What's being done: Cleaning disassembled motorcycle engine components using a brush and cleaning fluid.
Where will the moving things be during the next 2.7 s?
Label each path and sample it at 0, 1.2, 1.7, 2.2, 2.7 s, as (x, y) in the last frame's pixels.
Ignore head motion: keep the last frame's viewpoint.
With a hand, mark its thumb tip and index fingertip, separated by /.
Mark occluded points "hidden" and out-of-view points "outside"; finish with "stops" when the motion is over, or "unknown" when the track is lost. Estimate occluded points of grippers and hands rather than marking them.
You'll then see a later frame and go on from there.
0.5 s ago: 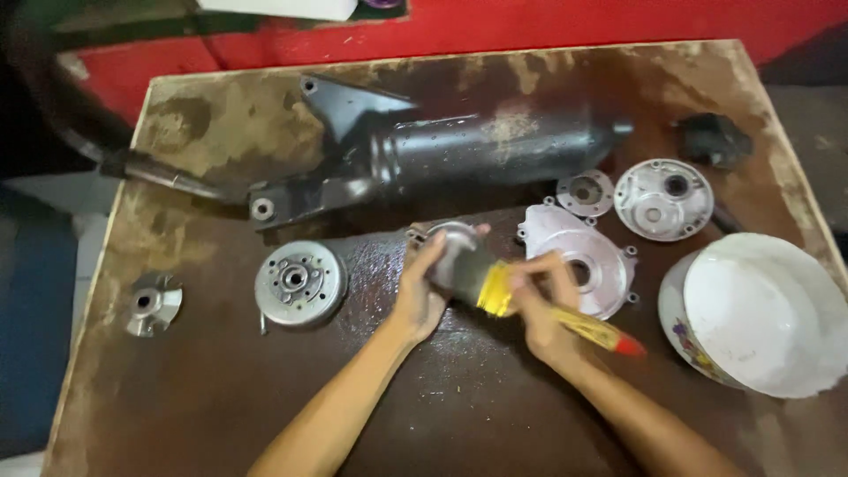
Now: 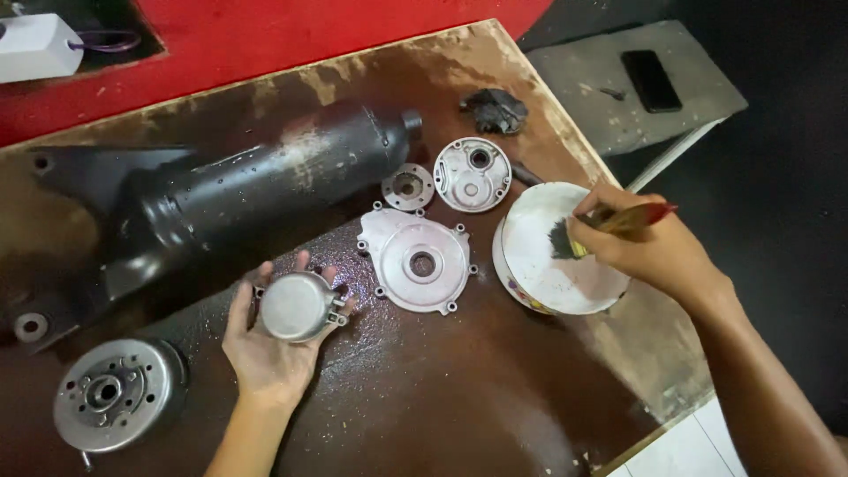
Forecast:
small round silver metal cover: (297, 306) (300, 312) (305, 311) (318, 305) (295, 302)
yellow paintbrush with red tip: (610, 225) (374, 288) (379, 282) (382, 276) (401, 297)
left hand: (242, 285)/(271, 266) (240, 296)/(311, 274) (250, 291)/(327, 272) (268, 291)/(325, 272) (240, 289)/(301, 259)
right hand: (568, 232)/(578, 228) (311, 317)/(316, 309) (316, 301)/(321, 296) (321, 285)/(325, 280) (352, 307)/(357, 302)

